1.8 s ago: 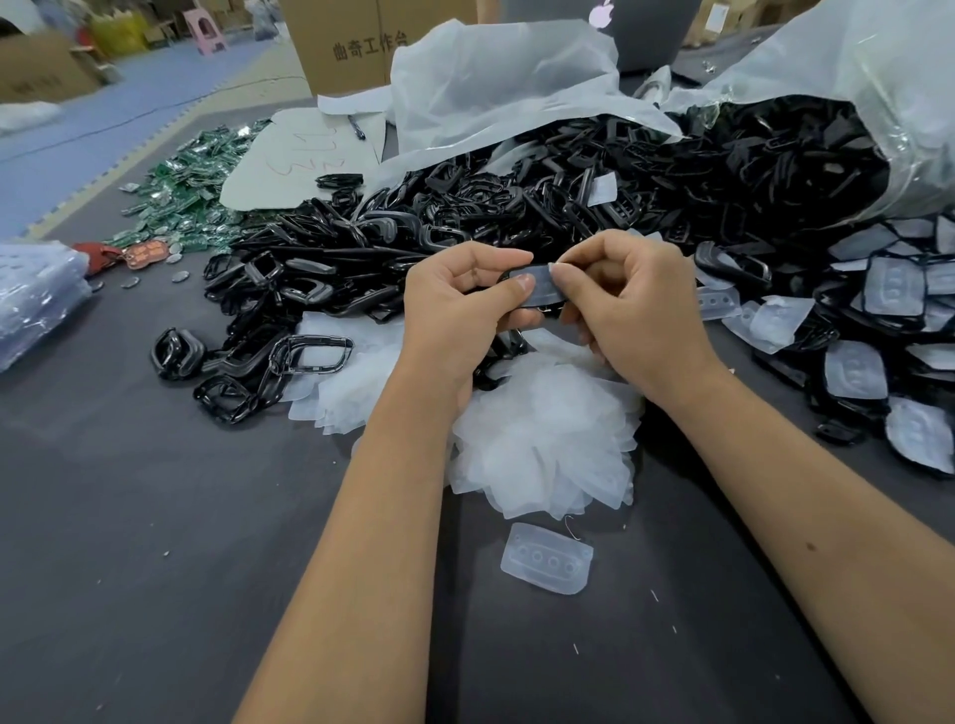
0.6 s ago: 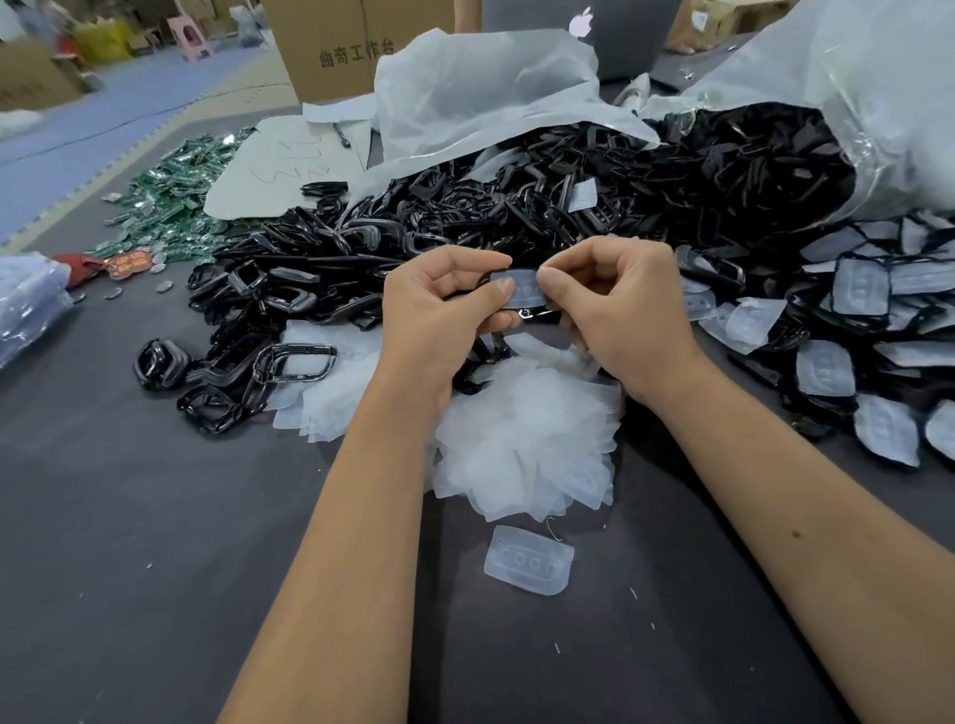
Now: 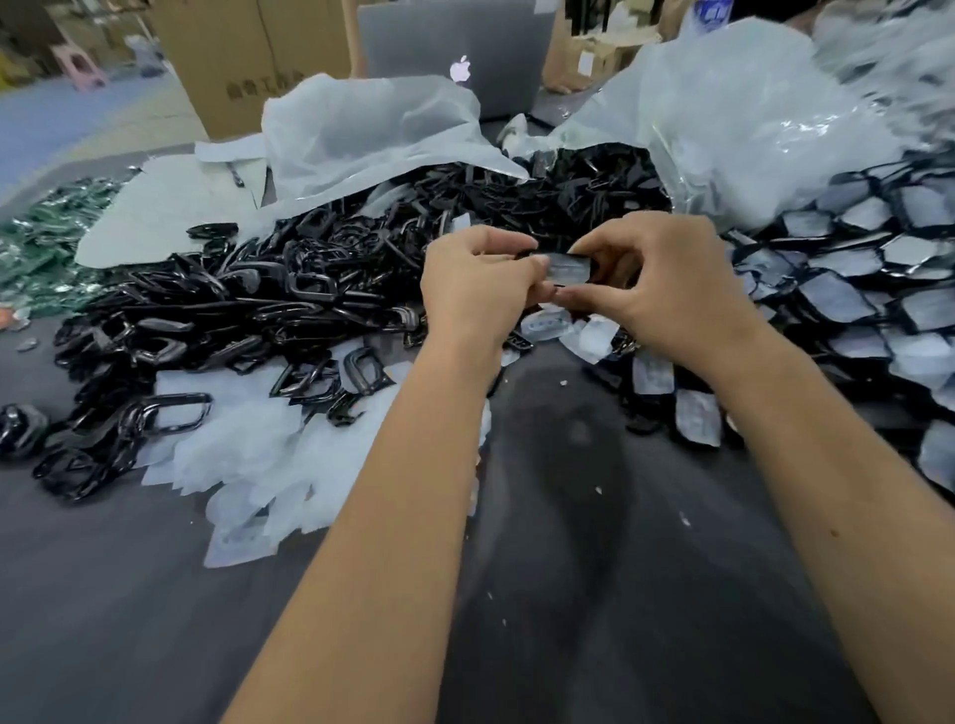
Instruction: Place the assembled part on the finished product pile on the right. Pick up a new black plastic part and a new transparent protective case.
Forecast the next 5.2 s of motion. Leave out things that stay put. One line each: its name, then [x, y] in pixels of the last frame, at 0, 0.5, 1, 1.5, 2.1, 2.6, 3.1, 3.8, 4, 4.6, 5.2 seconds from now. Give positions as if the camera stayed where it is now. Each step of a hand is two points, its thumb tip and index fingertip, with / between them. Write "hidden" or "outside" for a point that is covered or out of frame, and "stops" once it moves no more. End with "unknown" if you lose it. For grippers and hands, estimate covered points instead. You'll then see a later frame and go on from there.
black plastic key fob shell: [564, 270] [695, 289] hidden hidden hidden hidden hidden hidden hidden hidden hidden
transparent protective case: [564, 269] [698, 285] [673, 296] stops
black plastic key fob shell: hidden hidden hidden hidden [394, 309] [335, 320] [354, 299] [374, 296] [385, 301] [393, 311] [396, 309]
small black button insert: hidden hidden hidden hidden hidden hidden hidden [416, 295] [407, 311] [397, 313] [399, 314]
left hand: [539, 273]/[531, 255] [666, 270]/[648, 267] [531, 268]/[551, 263] [344, 326]/[361, 328] [376, 294]/[387, 310] [315, 258]/[317, 313] [365, 310]/[351, 287] [361, 319]/[368, 289] [371, 320]/[378, 290] [369, 330]/[392, 294] [385, 319]/[387, 295]
right hand: [548, 297]/[569, 261] [670, 304]/[685, 265] [560, 280]/[547, 268] [446, 326]/[442, 317] [420, 300]/[420, 302] [410, 348]/[413, 339] [425, 300]/[408, 262] [426, 288]/[425, 276] [412, 289]/[424, 288] [407, 292]/[423, 297] [404, 304]/[416, 309]

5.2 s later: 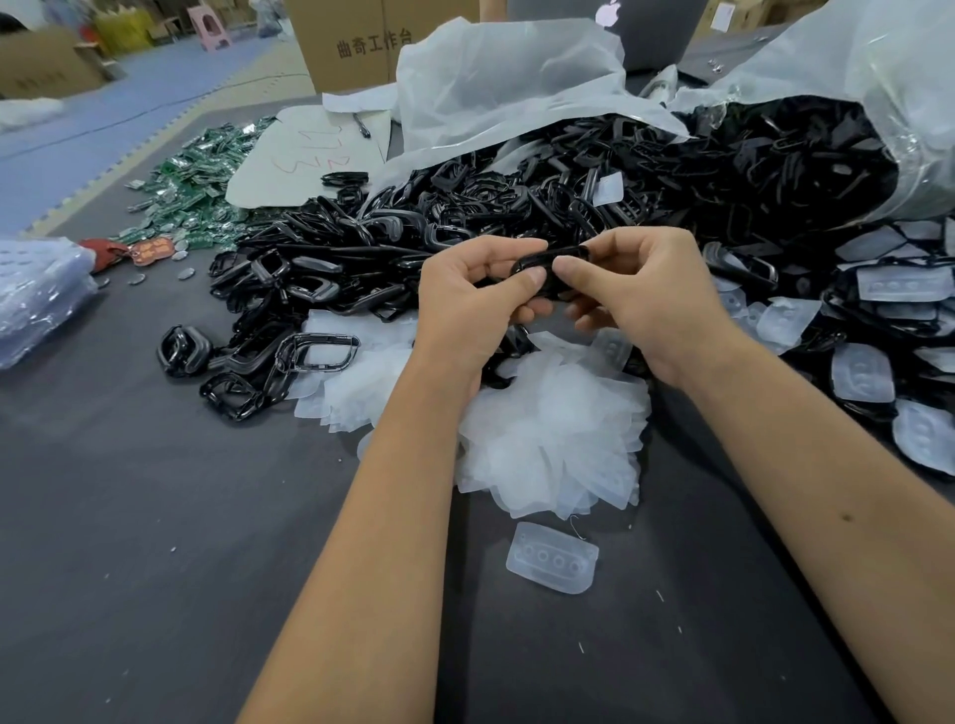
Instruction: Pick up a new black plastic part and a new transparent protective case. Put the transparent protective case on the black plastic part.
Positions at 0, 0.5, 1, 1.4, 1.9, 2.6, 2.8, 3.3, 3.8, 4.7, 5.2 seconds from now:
black plastic key fob shell: [546, 270] [546, 277] [545, 273] [541, 274] [507, 261] [510, 265] [509, 265] [513, 276] [520, 277] stops
small black button insert: [549, 276] [547, 281] [546, 277] [544, 277] [513, 261] [517, 265] [518, 265] [519, 276] [523, 275] [530, 274] [532, 272]
transparent protective case: hidden hidden hidden hidden hidden hidden [559, 326] [557, 273] [557, 260] [616, 267] [554, 269]
left hand: [533, 280]/[540, 254] [537, 283]/[544, 262] [536, 281]/[539, 259] [530, 287]/[531, 262] [492, 275]/[491, 246] [497, 278]/[497, 248] [496, 278]/[497, 250] [501, 285]/[504, 257] [505, 286]/[508, 259] [508, 284]/[509, 257] [514, 283]/[514, 256]
right hand: [557, 265]/[567, 272] [554, 276]/[563, 269] [553, 274]/[567, 263] [558, 274]/[561, 269] [515, 345]/[549, 341] [542, 344]/[557, 338] [544, 292]/[557, 298] [570, 282]/[568, 256] [558, 283]/[567, 248] [581, 233]/[618, 257] [563, 263]/[578, 254]

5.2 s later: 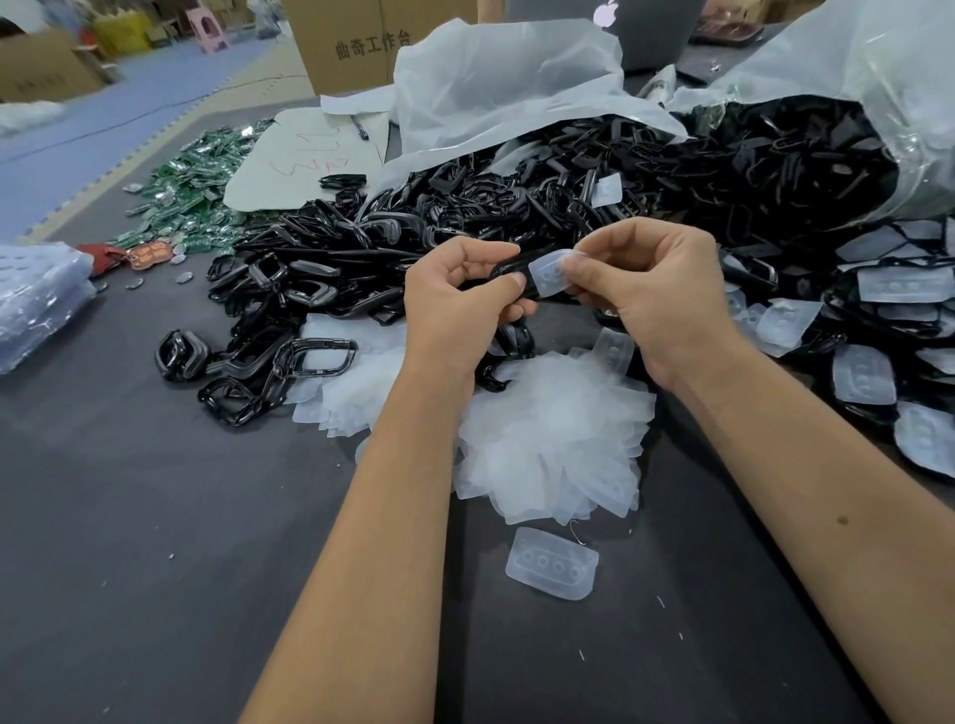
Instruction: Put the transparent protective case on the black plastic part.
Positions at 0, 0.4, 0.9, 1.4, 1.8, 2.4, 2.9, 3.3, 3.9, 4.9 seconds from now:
black plastic key fob shell: [524, 278] [531, 275] [528, 272] [531, 271] [537, 271] [543, 275] [545, 272] [545, 265] [546, 270] [527, 270]
transparent protective case: [552, 272] [559, 261] [557, 225] [543, 272] [545, 271] [543, 274] [546, 272] [545, 265] [547, 270] [532, 269]
left hand: [512, 286]/[512, 259] [513, 287]/[514, 261] [510, 286]/[510, 261] [512, 291]/[538, 254] [515, 286]/[544, 255] [534, 283]/[536, 260] [529, 285]/[533, 261] [526, 279]/[530, 253] [534, 273]/[533, 260] [518, 268]/[513, 264]
right hand: [561, 265]/[576, 257] [577, 245]/[589, 242] [575, 238]/[579, 231] [557, 257]/[575, 267] [562, 247]/[582, 265] [558, 248]/[573, 263] [570, 251]/[582, 262] [593, 214]/[569, 254] [557, 253]/[568, 265] [596, 240]/[591, 243]

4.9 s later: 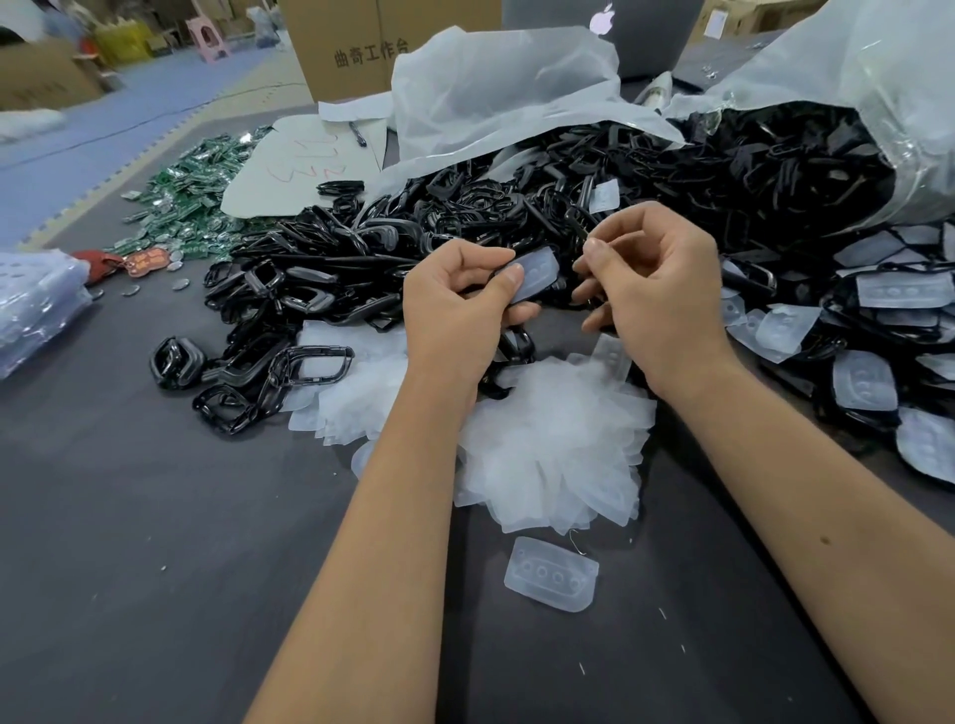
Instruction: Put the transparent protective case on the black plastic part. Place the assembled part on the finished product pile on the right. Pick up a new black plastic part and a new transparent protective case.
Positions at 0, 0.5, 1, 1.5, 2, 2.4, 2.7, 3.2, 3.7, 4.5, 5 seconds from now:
black plastic key fob shell: [525, 276] [541, 280] [533, 274] [528, 235] [532, 242] [534, 244] [538, 259] [564, 269] hidden hidden hidden
small black button insert: hidden hidden hidden [528, 235] [533, 242] [536, 245] [540, 260] [565, 270] hidden hidden hidden
left hand: [515, 274]/[511, 270] [520, 280]/[523, 270] [518, 281]/[515, 263] [490, 239]/[509, 247] [510, 249]/[522, 249] [510, 250]/[524, 250] [515, 259]/[530, 264] [540, 267]/[555, 232] [824, 270]/[858, 267] [647, 291]/[654, 298] [498, 313]/[487, 324]
right hand: [594, 245]/[589, 249] [565, 274]/[572, 263] [578, 265]/[547, 255] [555, 245]/[550, 251] [563, 269]/[558, 232] [569, 275]/[565, 236] [568, 275]/[561, 227] [592, 297]/[588, 242] outside/[865, 233] [717, 322]/[674, 306] [627, 381]/[653, 357]

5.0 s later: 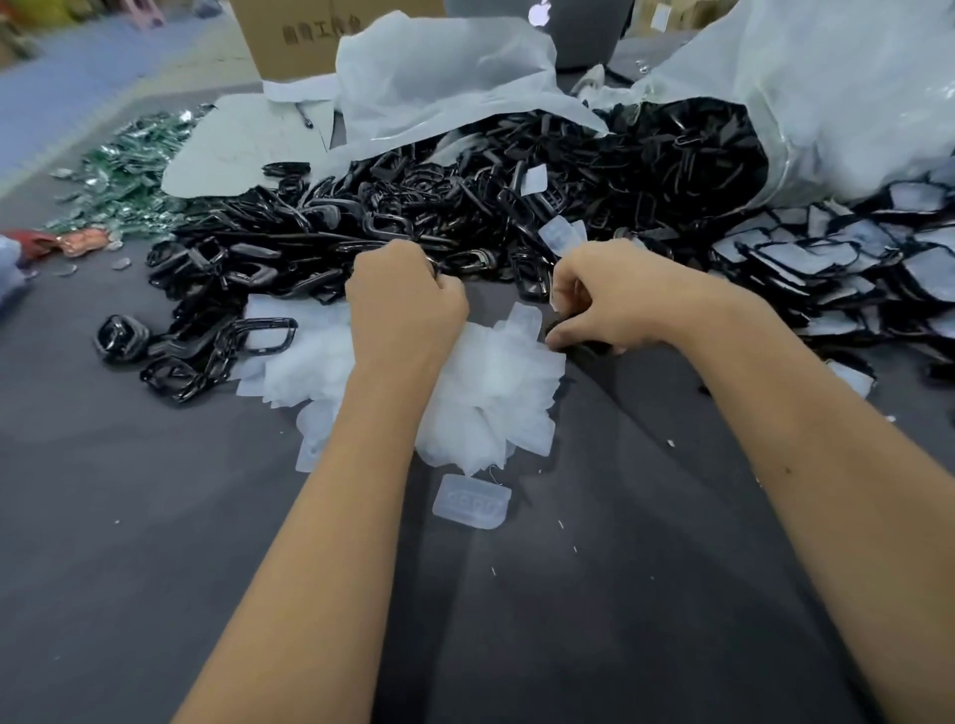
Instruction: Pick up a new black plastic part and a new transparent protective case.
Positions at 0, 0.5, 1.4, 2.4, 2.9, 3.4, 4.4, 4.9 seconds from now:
black plastic key fob shell: hidden [456, 269] [459, 269] [480, 261] [476, 267] [477, 267] [485, 265] [489, 267]
small black button insert: hidden hidden [491, 252] [480, 266] [479, 269] [480, 270] [485, 268] [489, 271]
left hand: [433, 285]/[425, 296] [441, 280]/[436, 280] [429, 258]/[441, 261] [442, 281]/[460, 259] [445, 283]/[461, 262] [455, 277]/[463, 265] [465, 258]/[482, 272] [476, 286]/[480, 279]
right hand: [547, 343]/[568, 321] [480, 269]/[521, 282] [484, 275]/[496, 243] [501, 266]/[494, 245] [499, 258]/[500, 255] [491, 260]/[505, 257] [497, 261]/[502, 255] [495, 266]/[511, 253]

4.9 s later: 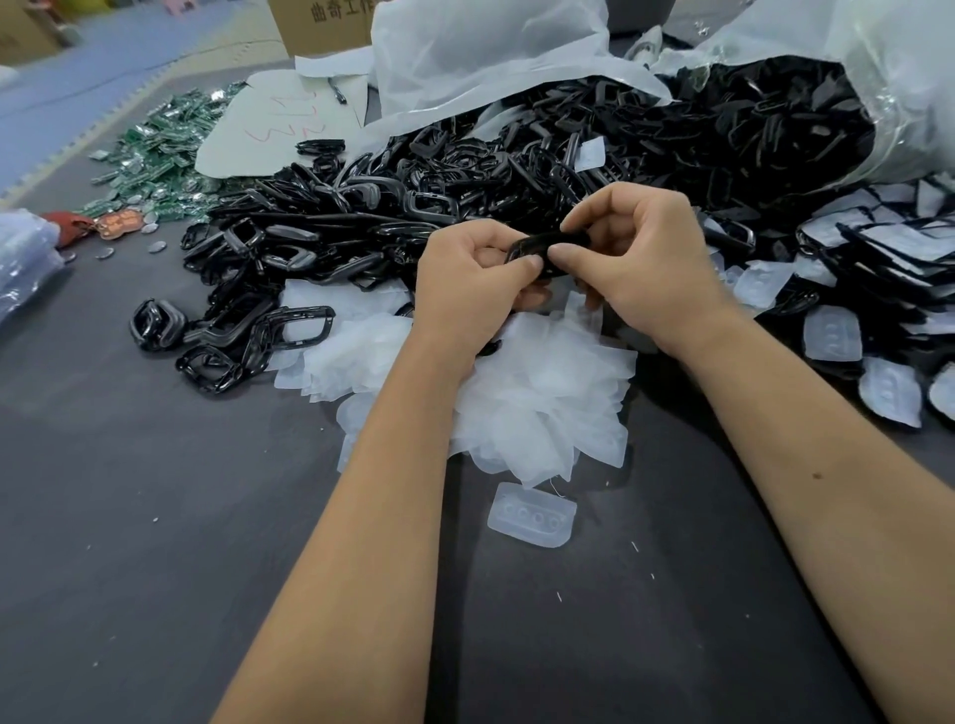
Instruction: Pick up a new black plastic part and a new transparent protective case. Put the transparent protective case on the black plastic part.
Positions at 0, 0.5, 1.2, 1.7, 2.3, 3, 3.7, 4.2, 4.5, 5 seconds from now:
black plastic key fob shell: [545, 251] [531, 247] [503, 234] [499, 234] [501, 240] [532, 236] stops
small black button insert: [545, 255] [536, 250] [509, 236] hidden hidden hidden hidden hidden hidden hidden
left hand: [529, 272]/[534, 265] [519, 265]/[526, 241] [485, 257]/[485, 232] [483, 261]/[489, 223] [519, 254]/[509, 221] [498, 264]/[531, 225] [513, 253]/[529, 224] [519, 254]/[531, 224] [522, 247]/[529, 224] [520, 250]/[526, 232]
right hand: [552, 250]/[571, 235] [554, 239]/[592, 251] [539, 252]/[547, 238] [543, 255]/[535, 227] [558, 228]/[556, 230] [561, 222]/[574, 239] stops

